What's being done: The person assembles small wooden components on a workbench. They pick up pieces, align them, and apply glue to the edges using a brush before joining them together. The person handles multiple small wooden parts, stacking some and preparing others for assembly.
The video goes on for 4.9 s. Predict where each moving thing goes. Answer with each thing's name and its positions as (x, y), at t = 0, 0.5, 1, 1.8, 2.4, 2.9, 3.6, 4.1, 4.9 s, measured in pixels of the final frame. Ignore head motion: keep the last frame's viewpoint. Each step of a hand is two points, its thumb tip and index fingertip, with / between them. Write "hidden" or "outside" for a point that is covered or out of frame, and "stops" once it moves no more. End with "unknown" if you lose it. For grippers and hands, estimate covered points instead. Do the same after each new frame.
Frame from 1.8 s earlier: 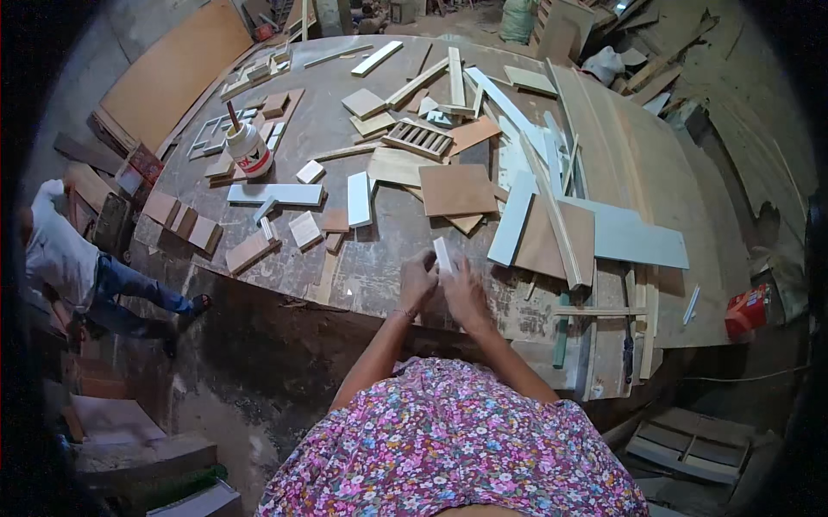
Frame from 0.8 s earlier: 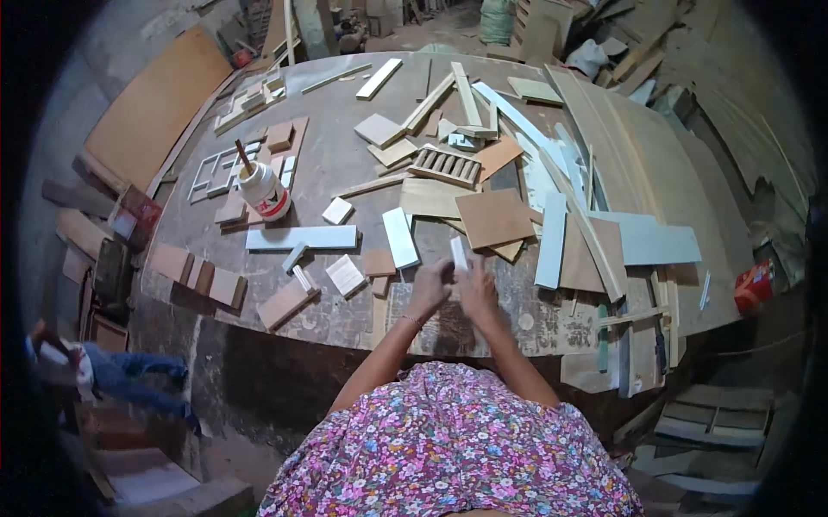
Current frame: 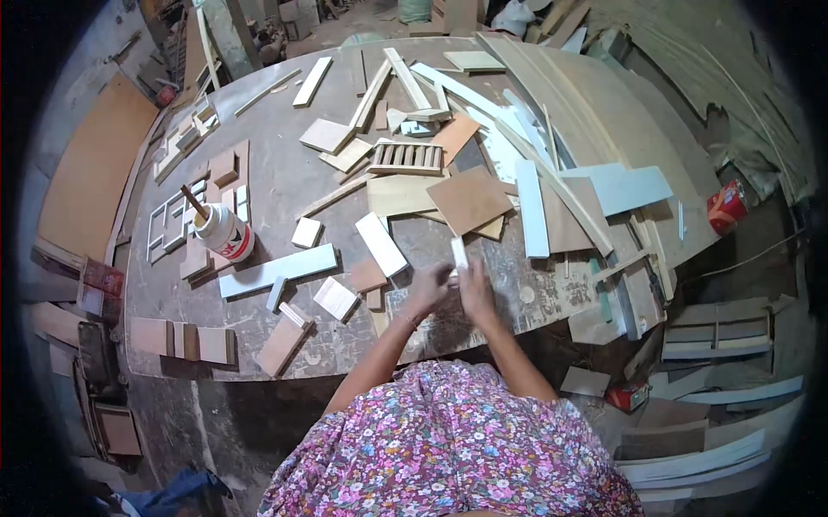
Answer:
white sanding block with maroon sandpaper: (459, 256) (457, 260) (459, 286) (476, 287) (486, 263) (492, 280) (514, 253) (493, 261) (472, 266)
small pale wooden strips held together: (453, 275) hidden hidden hidden (481, 291) (462, 269) (490, 247) (446, 252) (386, 308)
left hand: (446, 281)/(450, 266) (452, 294)/(456, 279) (452, 292)/(450, 286) (466, 291)/(468, 278) (474, 296)/(477, 281) (462, 275)/(466, 267) (491, 250)/(492, 245) (450, 257)/(449, 254) (391, 307)/(390, 303)
right hand: (459, 267)/(464, 260) (456, 274)/(469, 258) (461, 303)/(474, 285) (480, 300)/(490, 286) (486, 274)/(492, 267) (510, 280)/(495, 273) (529, 253)/(512, 244) (496, 282)/(490, 252) (408, 337)/(382, 298)

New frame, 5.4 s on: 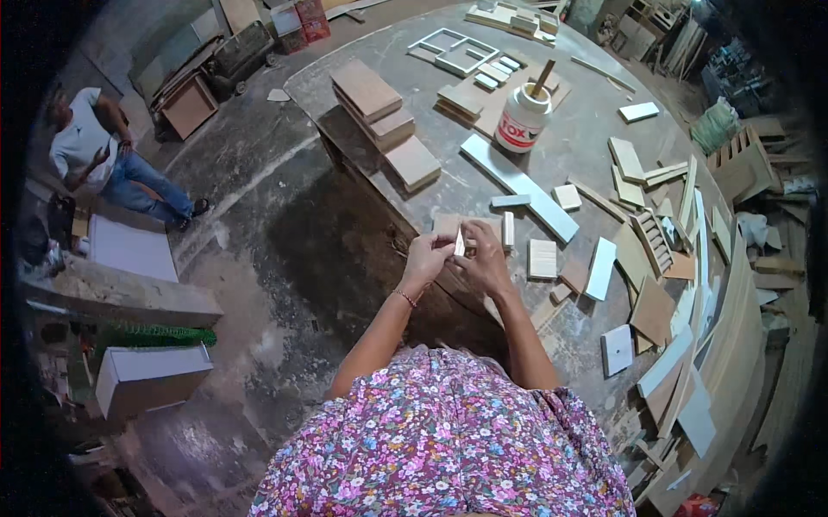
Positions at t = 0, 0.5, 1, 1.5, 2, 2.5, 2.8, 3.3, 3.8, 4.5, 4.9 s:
small pale wooden strips held together: (459, 242) (445, 227) (447, 228) (445, 227) (443, 224) (441, 221) (440, 224) (444, 212) (444, 217) (440, 221) (432, 226)
left hand: (455, 247)/(458, 241) (426, 224)/(429, 218) (432, 227)/(437, 223) (431, 230)/(439, 221) (454, 224)/(452, 196) (443, 249)/(440, 182) (440, 253)/(437, 189) (450, 238)/(443, 197) (444, 242)/(445, 204) (441, 249)/(431, 196) (430, 245)/(418, 195)
right hand: (451, 256)/(464, 219) (448, 256)/(466, 199) (450, 252)/(456, 193) (447, 250)/(456, 193) (467, 242)/(473, 196) (503, 260)/(517, 202) (508, 256)/(519, 203) (487, 234)/(497, 208) (447, 229)/(453, 211) (455, 226)/(459, 207) (444, 254)/(451, 192)

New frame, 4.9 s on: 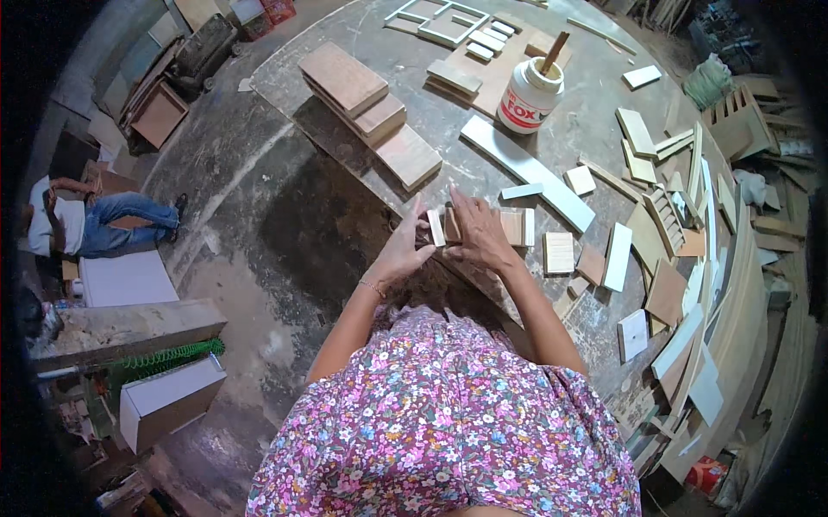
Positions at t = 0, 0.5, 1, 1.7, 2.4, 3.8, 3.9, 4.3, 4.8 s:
white sanding block with maroon sandpaper: (633, 335) (633, 335) (633, 335) (633, 335) (633, 335) (633, 335) (633, 335) (633, 328) (623, 353)
small pale wooden strips held together: (439, 227) (437, 227) (492, 230) (578, 261) (586, 255) (604, 274) (600, 283) (623, 302) (603, 344)
left hand: (439, 249)/(418, 194) (424, 228)/(419, 210) (489, 226)/(493, 219) (577, 270)/(583, 249) (590, 243)/(594, 240) (594, 240)/(612, 264) (591, 249)/(607, 272) (629, 273)/(635, 297) (610, 335)/(615, 345)
right hand: (454, 255)/(456, 188) (444, 250)/(442, 195) (479, 261)/(515, 198) (583, 264)/(583, 253) (600, 265)/(626, 250) (620, 281)/(630, 271) (617, 292)/(628, 283) (613, 338)/(645, 327) (620, 348)/(638, 343)

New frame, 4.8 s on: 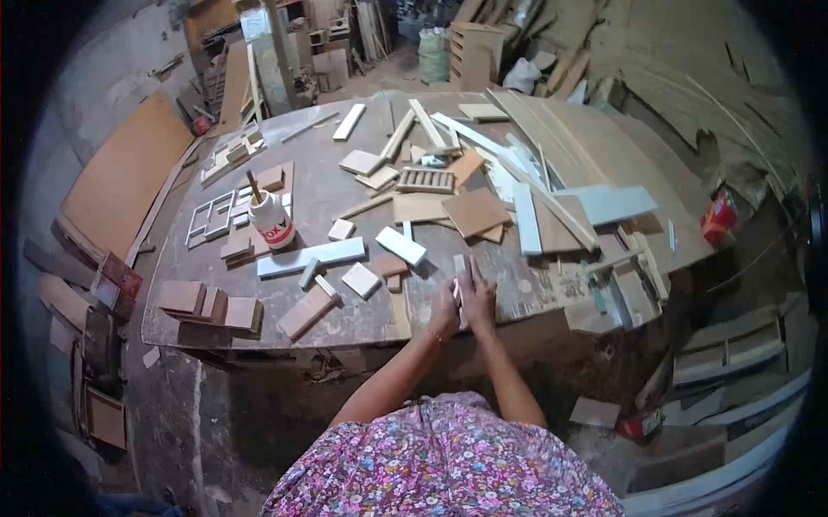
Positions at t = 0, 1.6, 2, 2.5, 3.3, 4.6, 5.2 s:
white sanding block with maroon sandpaper: (463, 275) (616, 356) (574, 355) (504, 340) (462, 286) (425, 245) (430, 224)
small pale wooden strips held together: (455, 290) (593, 356) (552, 362) (481, 347) (447, 304) (403, 252) (416, 249)
left hand: (451, 279)/(465, 280) (596, 349)/(606, 346) (553, 352)/(564, 346) (481, 334)/(496, 330) (437, 292)/(450, 288) (393, 251)/(404, 245) (407, 242)/(414, 236)
right hand: (458, 276)/(474, 258) (608, 358)/(620, 338) (561, 365)/(573, 341) (493, 347)/(507, 320) (451, 295)/(463, 271) (423, 261)/(416, 236) (424, 236)/(422, 215)

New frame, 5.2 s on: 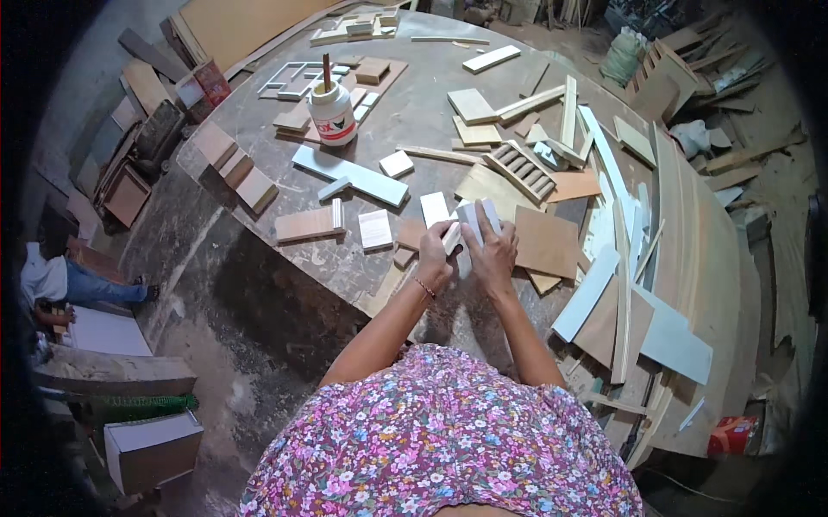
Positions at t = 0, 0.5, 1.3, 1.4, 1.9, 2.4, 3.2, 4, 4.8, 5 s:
white sanding block with maroon sandpaper: (479, 224) (489, 226) (462, 216) (454, 226) (461, 232) (455, 224) (456, 233) (459, 222) (473, 207) (476, 221)
left hand: (446, 223)/(459, 221) (466, 232)/(465, 225) (448, 237)/(448, 226) (444, 233)/(444, 222) (448, 236)/(445, 229) (444, 235)/(443, 228) (443, 237)/(443, 231) (446, 240)/(446, 234) (463, 239)/(463, 228) (463, 235)/(463, 225)
right hand: (464, 232)/(480, 207) (482, 229)/(497, 207) (453, 223)/(467, 203) (447, 234)/(464, 211) (444, 242)/(461, 215) (443, 232)/(459, 208) (445, 239)/(463, 217) (448, 233)/(466, 212) (470, 207)/(478, 199) (480, 208)/(475, 199)

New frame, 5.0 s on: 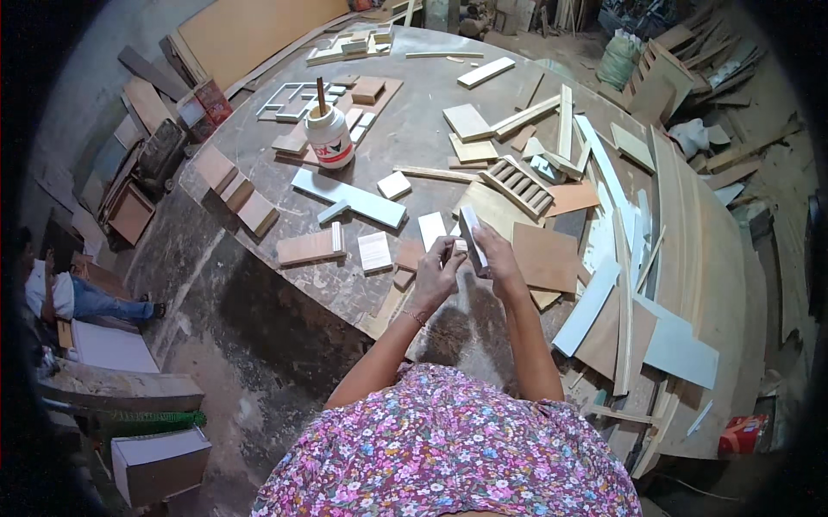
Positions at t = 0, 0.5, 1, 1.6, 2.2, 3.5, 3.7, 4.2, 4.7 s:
white sanding block with maroon sandpaper: (474, 240) (472, 248) (460, 227) (459, 233) (450, 257) (450, 256) (458, 232) (464, 231) (457, 238)
small pale wooden strips held together: (459, 247) (455, 242) (453, 259) (452, 262) hidden hidden hidden (453, 256) (446, 263)
left hand: (462, 255)/(461, 245) (456, 247)/(458, 236) (452, 254)/(450, 246) (447, 254)/(448, 248) (435, 254)/(436, 247) (439, 258)/(438, 245) (450, 260)/(449, 252) (453, 256)/(452, 250) (436, 251)/(436, 241)
right hand: (477, 228)/(472, 218) (480, 238)/(473, 228) (456, 233)/(468, 215) (452, 243)/(465, 222) (441, 264)/(455, 239) (439, 264)/(454, 238) (450, 239)/(462, 220) (459, 236)/(469, 218) (445, 252)/(460, 228)

